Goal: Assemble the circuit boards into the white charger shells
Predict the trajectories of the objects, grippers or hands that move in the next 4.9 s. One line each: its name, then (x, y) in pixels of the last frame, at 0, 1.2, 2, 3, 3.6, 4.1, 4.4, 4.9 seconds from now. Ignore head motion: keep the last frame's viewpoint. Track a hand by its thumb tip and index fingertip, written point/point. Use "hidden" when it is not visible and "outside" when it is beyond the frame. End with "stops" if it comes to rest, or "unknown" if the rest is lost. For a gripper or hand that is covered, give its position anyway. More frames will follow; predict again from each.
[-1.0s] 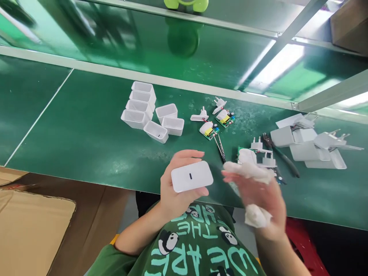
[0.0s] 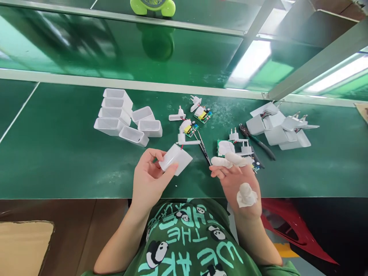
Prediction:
white charger shell with plug: (176, 159) (165, 162) (166, 164) (166, 164) (184, 167) (189, 169) (185, 170) (187, 173)
left hand: (176, 163)/(163, 164) (161, 174)/(153, 162) (206, 207)/(209, 214) (173, 197)/(167, 193) (176, 176)/(180, 161) (182, 173)/(190, 166) (191, 194)/(187, 168) (184, 183)/(187, 165)
right hand: (243, 185)/(231, 158) (209, 197)/(212, 169) (199, 188)/(190, 179) (201, 188)/(200, 163) (194, 180)/(188, 178) (195, 178)/(196, 163) (193, 180)/(187, 174) (196, 180)/(186, 182)

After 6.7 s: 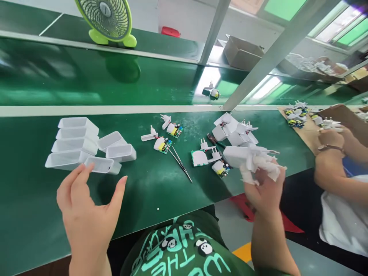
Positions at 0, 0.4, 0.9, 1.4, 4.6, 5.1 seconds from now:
white charger shell with plug: (240, 157) (251, 155) (244, 155) stops
white charger shell: (102, 166) (104, 169) (143, 175) (143, 175) (166, 175) (166, 175)
circuit board with plug: (214, 94) (214, 94) (214, 94) (185, 71) hidden hidden
left hand: (126, 179)/(92, 162) (117, 174)/(112, 171) (146, 182)/(136, 164) (142, 183)/(135, 168) (167, 153)/(172, 166) (167, 153)/(175, 167)
right hand: (240, 170)/(246, 163) (251, 163)/(257, 152) (204, 99)/(204, 92) (185, 93)/(185, 87) unknown

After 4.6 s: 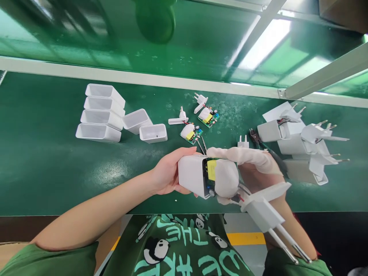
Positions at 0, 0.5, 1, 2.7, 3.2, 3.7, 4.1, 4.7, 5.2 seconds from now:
white charger shell: (193, 176) (193, 175) (194, 191) (194, 170) (186, 175) (173, 175) (191, 182) (186, 172) (183, 172)
circuit board with plug: hidden hidden (210, 197) hidden hidden hidden hidden hidden (185, 172)
left hand: (198, 148)/(203, 167) (198, 148)/(206, 168) (205, 161)/(207, 194) (162, 183)/(167, 176) (159, 181)/(164, 175) (154, 187)/(161, 176) (169, 220)/(175, 187) (179, 209)/(179, 158) (174, 189)/(164, 171)

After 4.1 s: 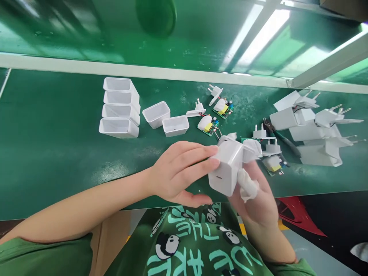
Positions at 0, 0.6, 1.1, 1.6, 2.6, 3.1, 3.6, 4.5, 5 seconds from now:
white charger shell: (225, 168) (212, 162) (206, 162) (204, 163) (208, 165) (283, 149) (276, 126) (267, 98) (267, 98)
white charger shell: (175, 126) (175, 126) (175, 126) (175, 126) (175, 126) (180, 125) (193, 141) (200, 147) (200, 148)
circuit board with plug: (223, 108) (223, 108) (223, 108) (223, 108) (223, 108) (223, 108) (223, 108) (222, 109) (234, 107)
left hand: (212, 205)/(219, 171) (215, 195)/(218, 144) (205, 178)/(197, 160) (204, 175)/(188, 158) (200, 180)/(187, 165) (192, 145)/(191, 125) (197, 151)/(198, 151) (205, 158)/(207, 135) (204, 157)/(204, 133)
right hand: (232, 171)/(228, 156) (217, 176)/(212, 167) (216, 172)/(212, 167) (218, 172)/(215, 177) (211, 180)/(227, 149) (283, 167)/(345, 140) unknown

